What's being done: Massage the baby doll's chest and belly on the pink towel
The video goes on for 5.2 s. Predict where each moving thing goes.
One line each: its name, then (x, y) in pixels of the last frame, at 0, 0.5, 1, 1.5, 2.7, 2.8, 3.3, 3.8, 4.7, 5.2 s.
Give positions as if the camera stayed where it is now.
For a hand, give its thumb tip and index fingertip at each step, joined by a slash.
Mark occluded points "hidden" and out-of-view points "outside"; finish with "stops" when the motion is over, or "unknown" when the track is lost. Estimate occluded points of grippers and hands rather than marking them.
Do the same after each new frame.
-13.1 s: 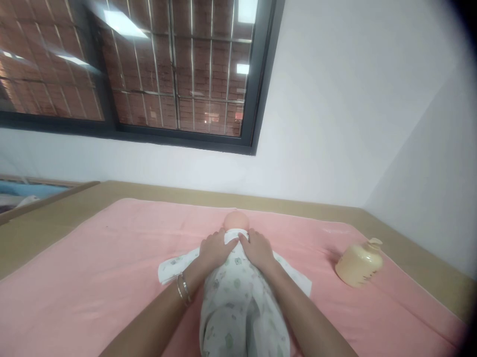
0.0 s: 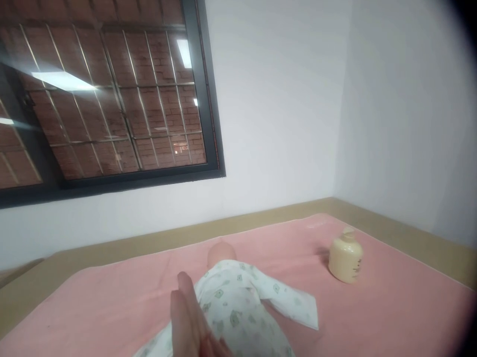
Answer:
baby doll in white patterned onesie: (235, 312) (235, 312) (235, 312) (243, 318) (233, 332) (232, 335) (232, 342) (232, 345) stops

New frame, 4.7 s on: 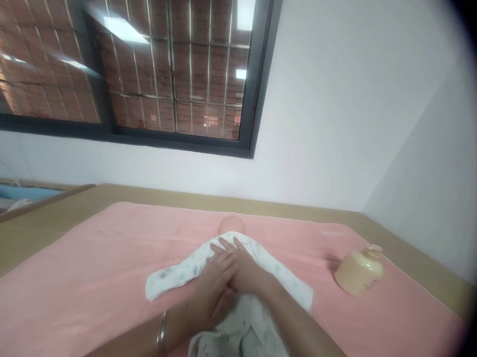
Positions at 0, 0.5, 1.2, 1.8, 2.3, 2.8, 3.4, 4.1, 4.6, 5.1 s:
baby doll in white patterned onesie: (235, 295) (235, 293) (235, 289) (230, 285) (234, 292) (232, 293) (234, 302) (232, 297) (233, 298) (236, 300)
left hand: (227, 291)/(237, 267) (227, 290)/(237, 264) (227, 283)/(229, 255) (230, 236)/(224, 247) (225, 247)/(226, 252) (232, 240)/(224, 248) (235, 244)/(227, 248) (231, 243)/(226, 252) (232, 243)/(226, 253) (233, 251)/(230, 257)
right hand: (219, 279)/(207, 257) (221, 271)/(213, 247) (230, 270)/(225, 254) (234, 246)/(239, 250) (236, 238)/(241, 250) (241, 245)/(241, 253) (242, 248)/(244, 258) (234, 242)/(241, 261) (236, 243)/(238, 253) (238, 240)/(240, 254)

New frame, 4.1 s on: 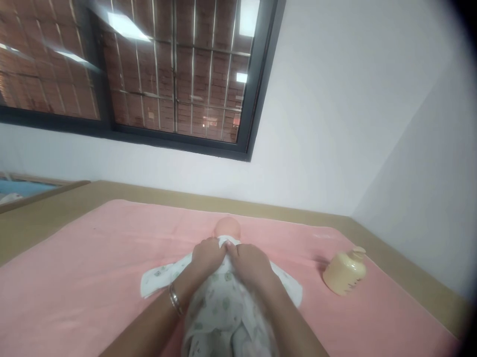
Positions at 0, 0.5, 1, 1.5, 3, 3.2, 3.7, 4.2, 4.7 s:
baby doll in white patterned onesie: (226, 293) (227, 293) (230, 295) (229, 294) (228, 299) (228, 299) (227, 301) (228, 301) (231, 301)
left hand: (226, 242)/(221, 251) (227, 242)/(221, 252) (228, 249)/(225, 256) (225, 250)/(220, 256) (227, 247)/(221, 254) (227, 245)/(220, 254) (226, 250)/(222, 259) (226, 249)/(222, 257) (227, 255)/(225, 262)

